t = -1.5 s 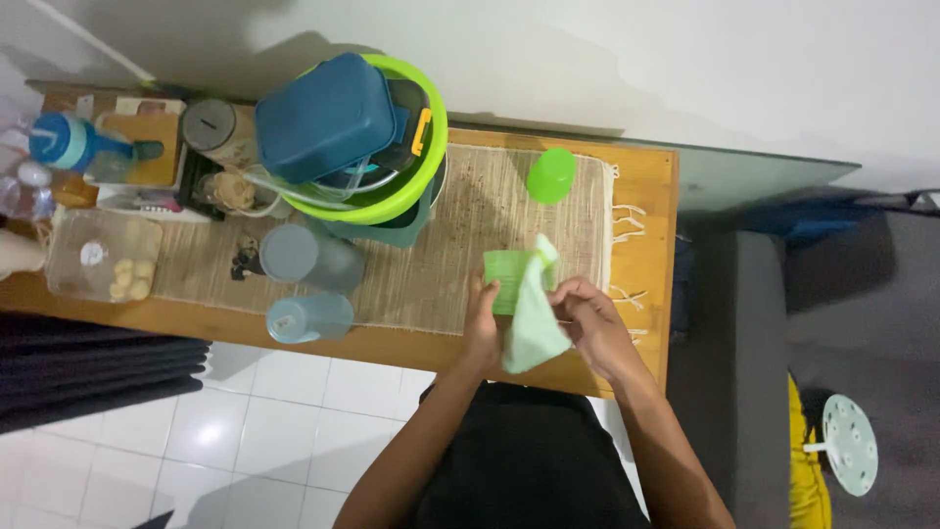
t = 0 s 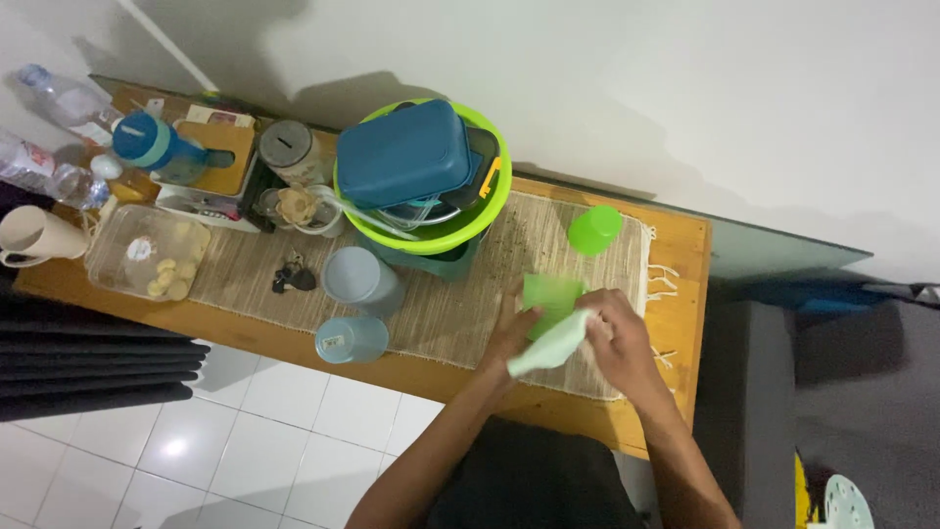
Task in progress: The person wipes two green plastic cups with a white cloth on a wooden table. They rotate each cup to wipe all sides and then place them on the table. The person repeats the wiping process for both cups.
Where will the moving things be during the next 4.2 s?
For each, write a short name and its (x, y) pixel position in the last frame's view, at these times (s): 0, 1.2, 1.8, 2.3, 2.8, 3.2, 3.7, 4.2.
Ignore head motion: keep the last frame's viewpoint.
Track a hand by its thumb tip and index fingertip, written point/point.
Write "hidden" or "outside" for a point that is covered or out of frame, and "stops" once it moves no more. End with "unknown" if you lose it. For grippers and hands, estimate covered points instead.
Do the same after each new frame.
ribbed translucent green plastic cup: (551, 301) (540, 266) (545, 265) (542, 267) (548, 263) stops
pale greenish-white cloth: (554, 344) (559, 280) (559, 283) (566, 277) (571, 271) (572, 270) (580, 277) (577, 276)
left hand: (536, 305)/(519, 277) (537, 278)/(542, 256) (549, 279)/(544, 263) (550, 275)/(541, 253) (559, 271)/(549, 251) (553, 262)/(545, 241) (561, 265)/(553, 243) (556, 266)/(545, 241)
right hand: (589, 311)/(575, 314) (540, 321)/(545, 295) (553, 327)/(554, 285) (564, 316)/(568, 270) (565, 314)/(570, 269) (568, 301)/(570, 264) (579, 300)/(578, 261) (578, 298)/(577, 262)

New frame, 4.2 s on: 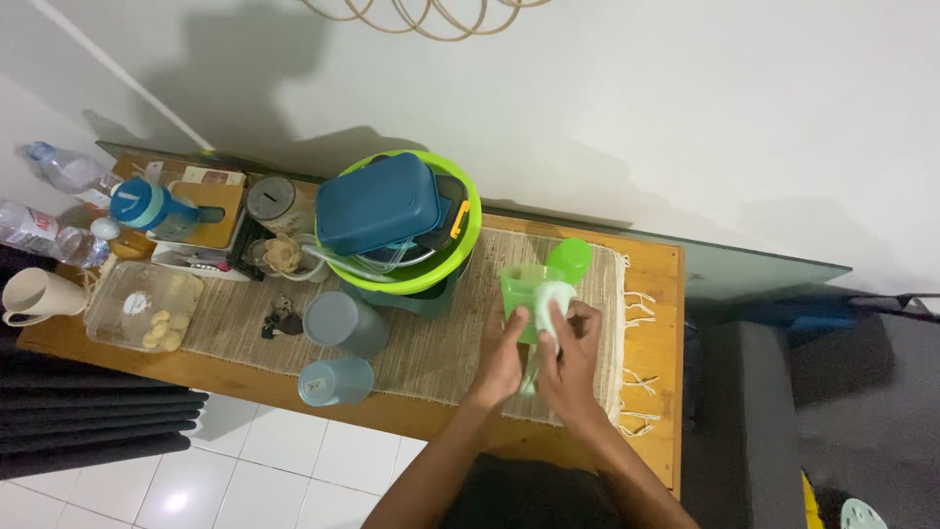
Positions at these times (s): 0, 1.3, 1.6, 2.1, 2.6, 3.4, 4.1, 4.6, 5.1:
ribbed translucent green plastic cup: (524, 298) (529, 295) (534, 298) (528, 292) (531, 299) (539, 297) (549, 301) (551, 302) (524, 306)
pale greenish-white cloth: (551, 309) (552, 307) (560, 308) (551, 307) (556, 309) (563, 308) (575, 312) (579, 313) (552, 310)
left hand: (525, 301)/(518, 276) (532, 299)/(528, 285) (520, 299)/(533, 284) (527, 297)/(516, 275) (534, 298)/(525, 275) (517, 286)/(517, 269) (554, 299)/(540, 274) (555, 295)/(539, 273) (517, 306)/(503, 280)
right hand: (553, 329)/(549, 295) (550, 331)/(547, 296) (562, 327)/(565, 287) (550, 331)/(545, 298) (557, 328)/(554, 292) (563, 324)/(569, 286) (573, 325)/(581, 288) (578, 324)/(586, 285) (547, 328)/(554, 292)

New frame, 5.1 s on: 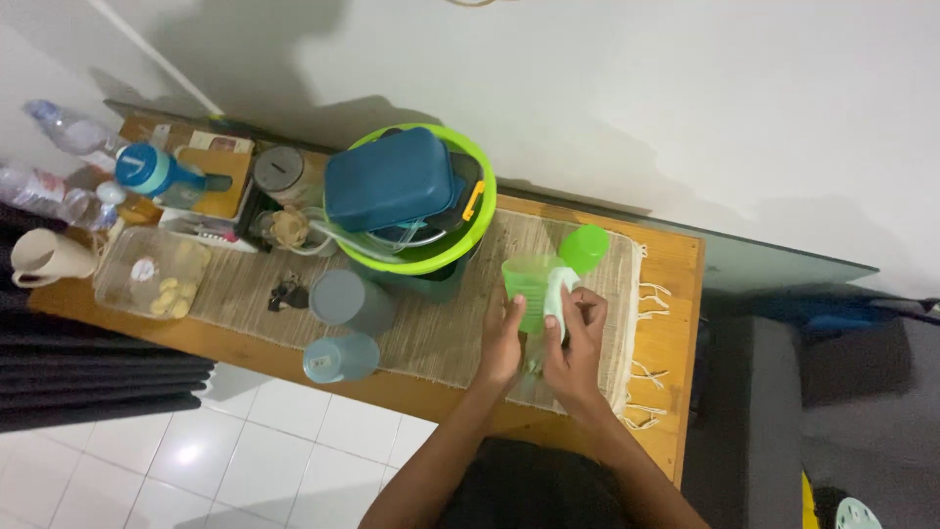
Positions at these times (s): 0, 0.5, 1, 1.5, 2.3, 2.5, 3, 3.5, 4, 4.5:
ribbed translucent green plastic cup: (530, 292) (503, 297) (506, 293) (503, 293) (506, 298) (504, 296) (508, 292) stops
pale greenish-white cloth: (558, 298) (530, 304) (537, 305) (537, 300) (537, 301) (529, 299) (531, 298) (530, 299) (530, 299) (541, 301)
left hand: (523, 293)/(510, 265) (492, 298)/(480, 272) (492, 296)/(492, 270) (480, 294)/(477, 271) (491, 296)/(482, 271) (484, 292)/(486, 272) (499, 292)/(494, 263) (513, 300)/(499, 275) (511, 296)/(500, 266) (505, 297)/(495, 270)
right hand: (552, 317)/(561, 280) (528, 319)/(533, 281) (538, 313)/(539, 275) (541, 307)/(539, 272) (538, 310)/(540, 274) (528, 315)/(527, 281) (533, 315)/(532, 280) (531, 321)/(528, 289) (531, 315)/(529, 283) (544, 312)/(545, 275)

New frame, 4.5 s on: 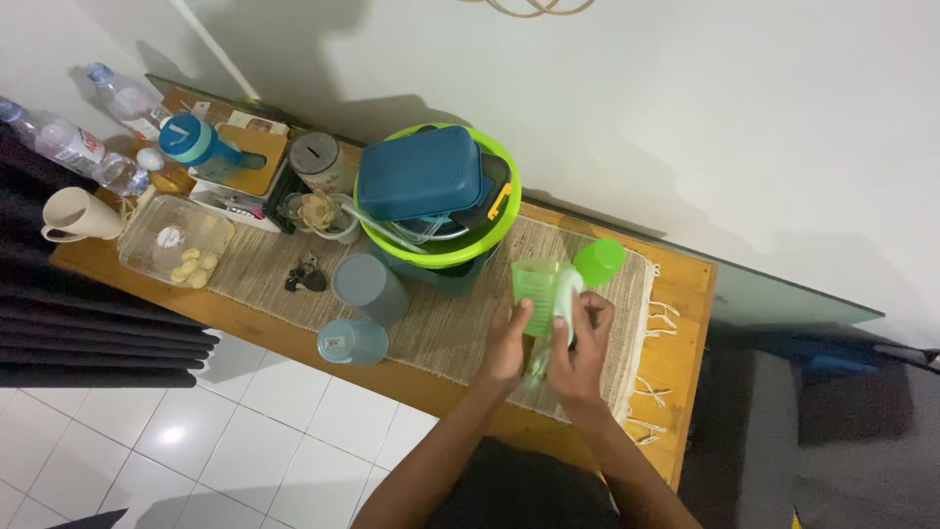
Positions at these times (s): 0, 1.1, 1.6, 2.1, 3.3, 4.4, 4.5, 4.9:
left hand: (529, 299)/(518, 273) (513, 296)/(512, 275) (520, 298)/(519, 276) (529, 297)/(526, 278) (534, 298)/(531, 271) (501, 295)/(511, 279) (514, 299)/(524, 283) (504, 296)/(510, 279)
right hand: (566, 317)/(571, 281) (566, 318)/(571, 282) (564, 323)/(568, 287) (556, 320)/(559, 286) (583, 309)/(577, 276) (570, 318)/(575, 284) (565, 319)/(569, 286) (577, 317)/(578, 280)

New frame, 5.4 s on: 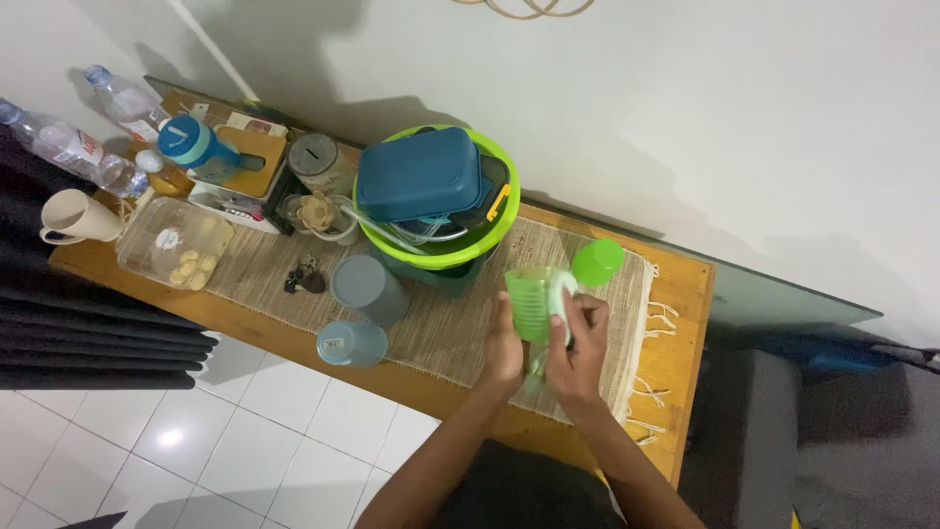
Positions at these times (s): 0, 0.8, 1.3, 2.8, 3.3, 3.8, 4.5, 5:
ribbed translucent green plastic cup: (532, 303) (541, 306) (531, 304) (543, 308) (544, 306) (544, 302) (551, 299) (535, 296)
pale greenish-white cloth: (561, 307) (575, 311) (576, 328) (560, 364) (552, 364) (546, 336) (548, 318) (534, 352)
left hand: (511, 290)/(506, 282) (527, 307)/(529, 285) (541, 323)/(513, 274) (529, 314)/(517, 269) (541, 316)/(526, 272) (531, 298)/(513, 271) (545, 294)/(512, 262) (517, 288)/(514, 270)
right hand: (563, 318)/(563, 284) (582, 315)/(577, 284) (567, 309)/(558, 304) (540, 343)/(543, 317) (534, 342)/(536, 319) (536, 340)/(534, 317) (535, 335)/(531, 319) (543, 345)/(528, 309)

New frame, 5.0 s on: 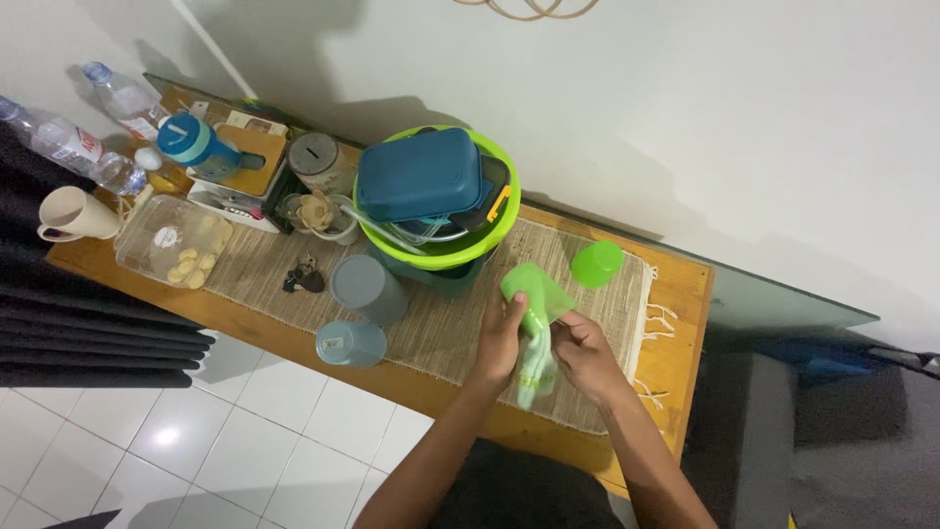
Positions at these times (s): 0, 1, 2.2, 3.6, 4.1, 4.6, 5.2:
ribbed translucent green plastic cup: (538, 297) (553, 302) stops
pale greenish-white cloth: (536, 353) (560, 359) (547, 344) (550, 344) (551, 345) (547, 345) (541, 341)
left hand: (519, 289)/(517, 271) (534, 301)/(518, 266) (540, 297)/(515, 263) stops
right hand: (545, 346)/(530, 310) (550, 320)/(535, 323) (597, 347)/(582, 340) (552, 319)/(535, 301) (552, 317)/(535, 298) (549, 321)/(532, 304) (552, 317)/(528, 310)

